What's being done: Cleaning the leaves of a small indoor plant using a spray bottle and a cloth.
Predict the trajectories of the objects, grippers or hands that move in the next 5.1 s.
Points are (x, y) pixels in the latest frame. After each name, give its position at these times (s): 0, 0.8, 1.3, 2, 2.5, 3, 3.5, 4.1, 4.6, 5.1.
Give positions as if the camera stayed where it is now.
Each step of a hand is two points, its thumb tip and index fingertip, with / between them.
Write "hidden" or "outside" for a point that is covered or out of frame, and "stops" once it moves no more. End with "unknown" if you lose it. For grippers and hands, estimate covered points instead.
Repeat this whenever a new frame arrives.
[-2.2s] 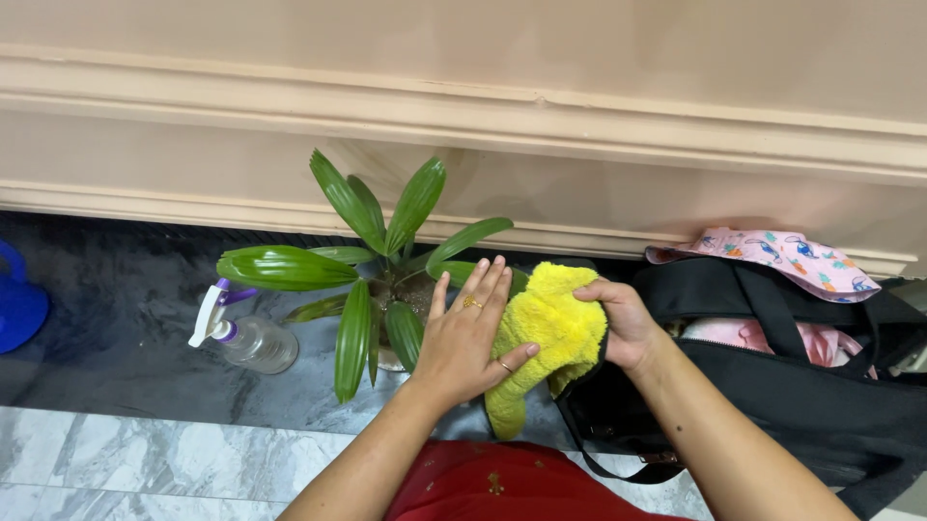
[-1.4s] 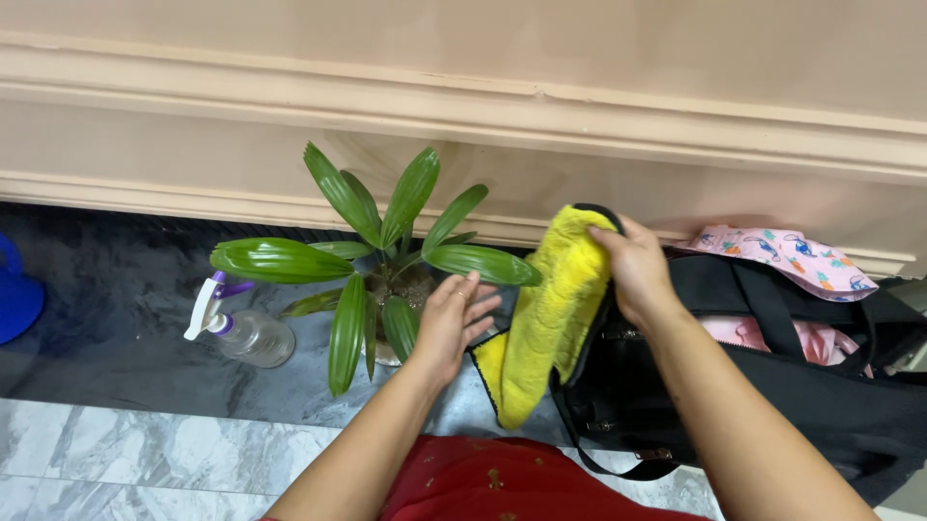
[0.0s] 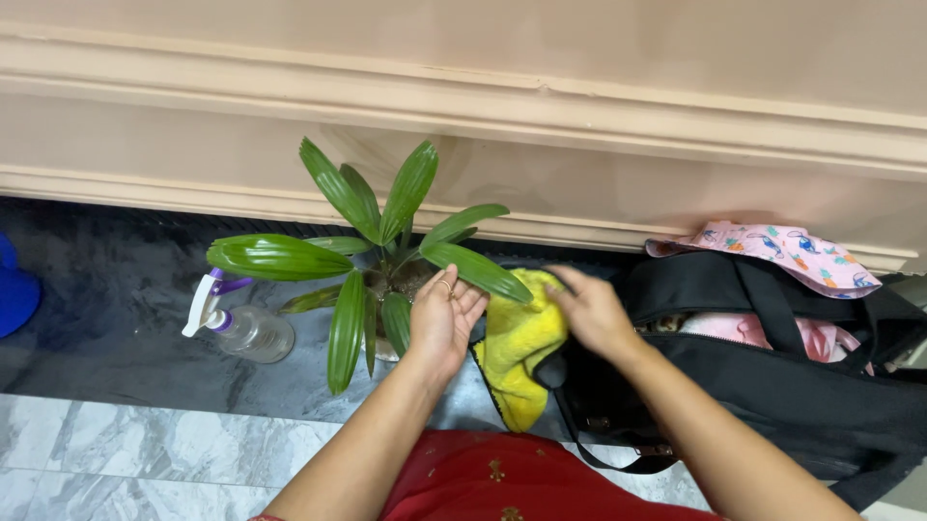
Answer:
yellow microfiber cloth: (521, 342) (537, 329) (548, 360) (503, 366) (506, 360) (521, 357) (544, 352) (515, 351) (501, 354) (498, 376)
left hand: (450, 269)/(468, 262) (436, 245)/(412, 221) (443, 291)/(439, 272) (442, 298)/(444, 292) (443, 297)/(446, 296) (448, 297)/(450, 296) (440, 293)/(445, 290) (443, 299)/(446, 293) (440, 304)/(445, 300) (448, 309)/(445, 291)
right hand: (548, 289)/(544, 272) (575, 262)/(572, 239) (587, 299)/(570, 301) (446, 302)/(457, 294) (477, 297)/(492, 288) (517, 292)/(532, 287) (566, 278)/(582, 269) (502, 262)/(488, 268) (479, 283)/(471, 278) (446, 318)/(443, 293)

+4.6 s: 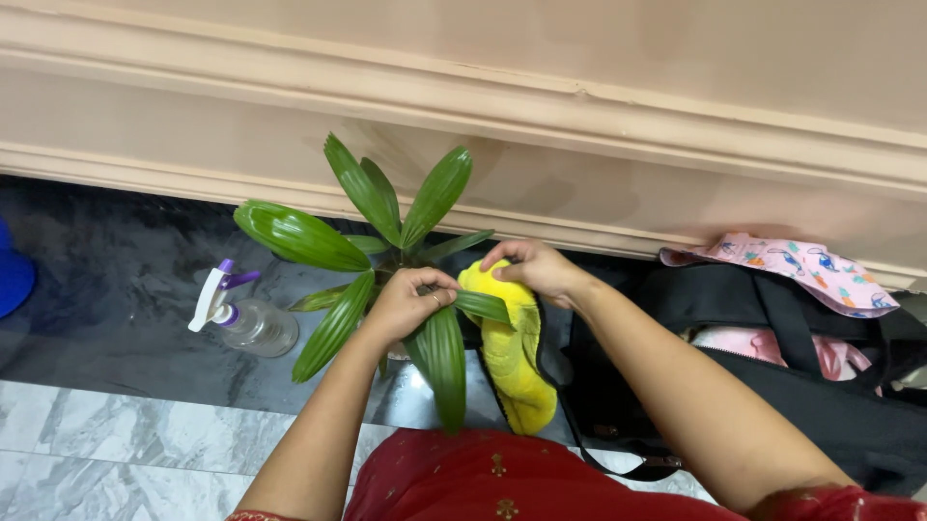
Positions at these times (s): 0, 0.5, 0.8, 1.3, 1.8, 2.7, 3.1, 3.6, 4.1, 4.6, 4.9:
yellow microfiber cloth: (511, 347) (509, 369) (510, 370) (519, 366) (535, 363) (556, 353) (533, 362) (511, 363) (523, 361) (533, 346) (508, 361)
left hand: (452, 295)/(458, 291) (460, 300)/(458, 282) (461, 301)/(454, 283) (460, 294)/(450, 277) (462, 291)/(450, 275) (455, 273)/(447, 264) (465, 288)/(460, 285) (454, 295)/(448, 275) (454, 290)/(440, 271) (445, 291)/(439, 275) (449, 295)/(447, 279)
right hand: (493, 276)/(484, 270) (460, 309)/(457, 284) (472, 311)/(469, 290) (509, 309)/(511, 287) (550, 308)/(553, 289) (593, 300)/(593, 292) (507, 315)/(502, 295) (468, 305)/(473, 292) (524, 311)/(529, 300) (564, 276)/(555, 263) (490, 273)/(472, 276)

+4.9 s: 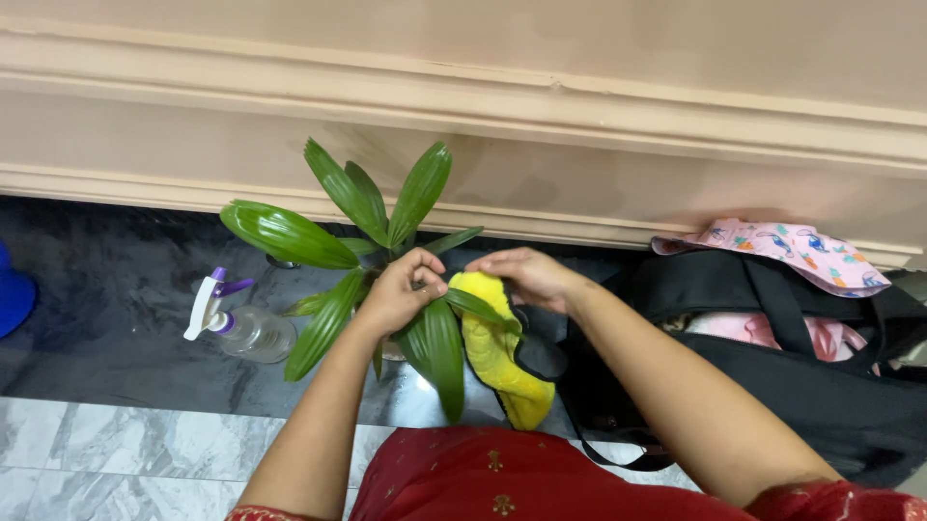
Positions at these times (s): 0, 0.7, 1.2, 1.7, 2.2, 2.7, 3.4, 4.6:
yellow microfiber cloth: (505, 352) (517, 355) (529, 332) (509, 365) (511, 356) (528, 344) (548, 336) (527, 324)
left hand: (444, 289)/(442, 273) (449, 284)/(444, 267) (447, 288)/(442, 270) (449, 295)/(448, 278) (452, 288)/(441, 268) (448, 279)/(437, 261) (441, 264)/(438, 248) (515, 298)/(495, 310)
right hand: (484, 266)/(467, 269) (509, 303)/(501, 286) (565, 255)/(556, 248) (458, 300)/(452, 298) (485, 297)/(480, 292) (544, 280)/(534, 272) (615, 265)/(603, 262) (568, 245)/(571, 236)

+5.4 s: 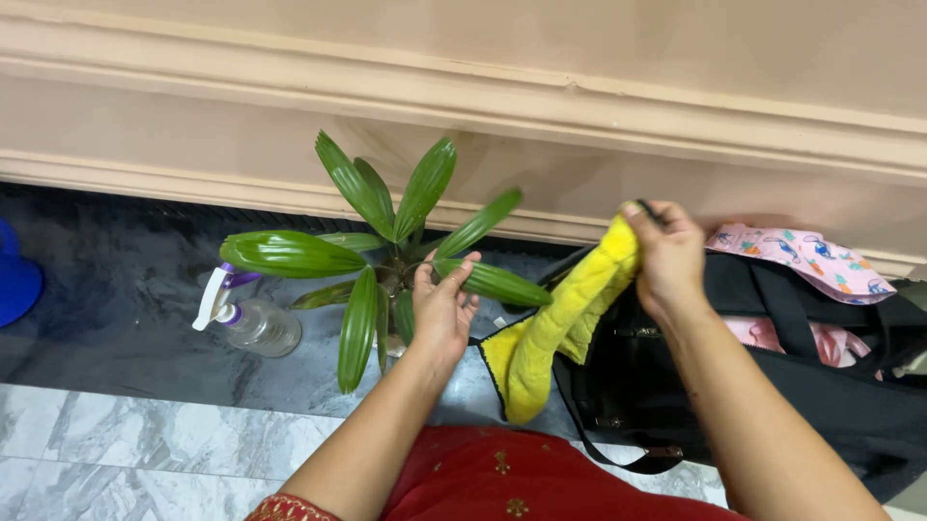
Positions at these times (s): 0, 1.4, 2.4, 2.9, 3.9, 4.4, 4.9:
yellow microfiber cloth: (558, 321) (510, 348) (505, 352) (513, 362) (505, 331) (497, 341) (499, 345)
left hand: (465, 264)/(445, 251) (477, 295)/(468, 270) (446, 254)/(479, 254) (438, 258)/(454, 251) (456, 283)/(456, 276) (460, 290)/(456, 274) (468, 289)/(463, 275)
right hand: (632, 208)/(636, 207) (476, 272)/(463, 258) (485, 297)/(468, 286) (527, 323)/(513, 314) (458, 256)/(443, 249) (428, 280)/(419, 276) (462, 288)/(449, 279)

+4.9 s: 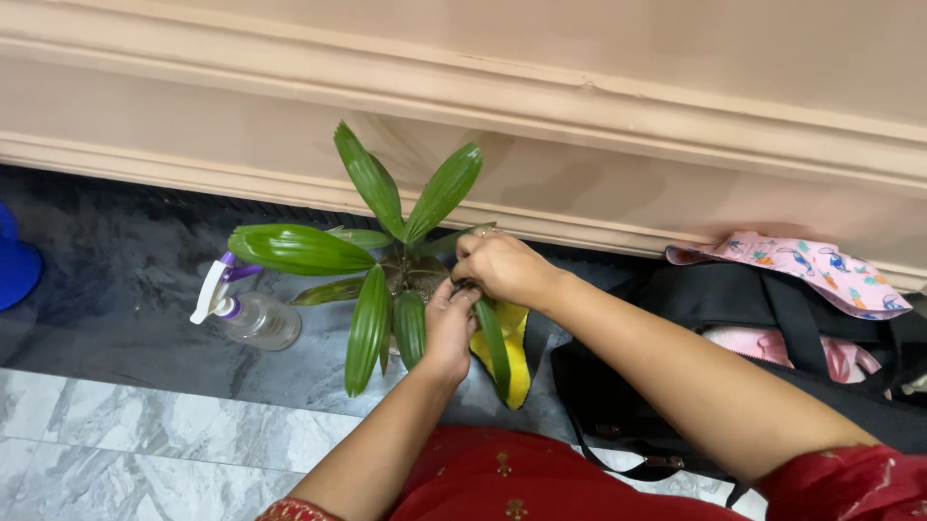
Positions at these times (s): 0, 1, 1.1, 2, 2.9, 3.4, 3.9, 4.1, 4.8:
yellow microfiber cloth: (508, 347) (563, 349) (566, 348) (587, 342) (542, 371) (558, 393) (536, 392) (489, 402) (417, 436)
left hand: (477, 289)/(473, 274) (483, 291)/(484, 284) (489, 293)/(496, 290) (375, 357)/(385, 373) (387, 351)/(393, 359) (397, 358)/(383, 355) (378, 353)/(370, 337) (381, 343)/(381, 336) (371, 339)/(378, 327)
right hand: (473, 288)/(460, 279) (606, 330)/(595, 316) (612, 329)/(605, 316) (657, 297)/(651, 291) (582, 349)/(581, 352) (589, 377)/(607, 385) (526, 393)/(538, 350) (478, 419)/(493, 362) (408, 378)/(408, 341)

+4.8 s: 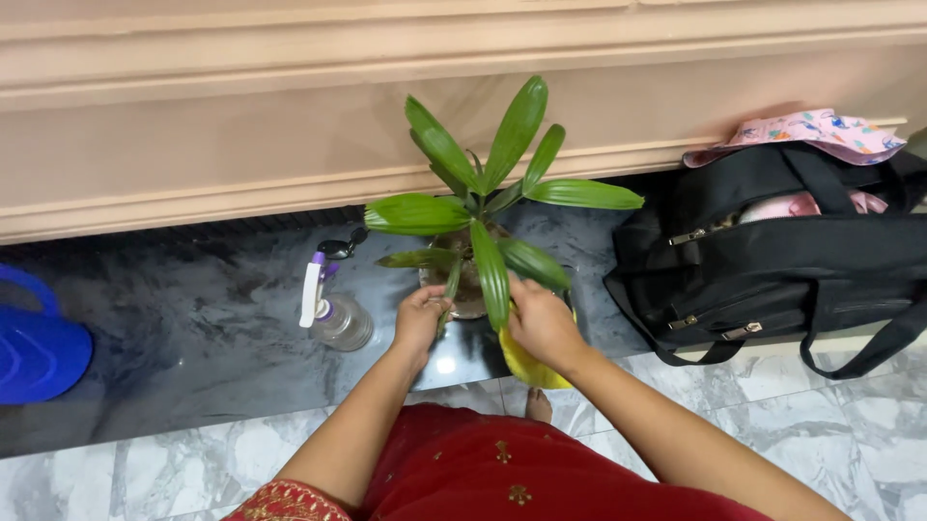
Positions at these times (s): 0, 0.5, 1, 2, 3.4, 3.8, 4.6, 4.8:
yellow microfiber cloth: (533, 359) (518, 343) (522, 342) (533, 332) (530, 344) (532, 333) (527, 339) (512, 334)
right hand: (509, 311)/(500, 279) (477, 308)/(454, 275) (475, 302)/(449, 276) (487, 288)/(458, 267) (487, 320)/(453, 311) (481, 278)/(466, 251) (484, 302)/(472, 283) (486, 275)/(479, 276)

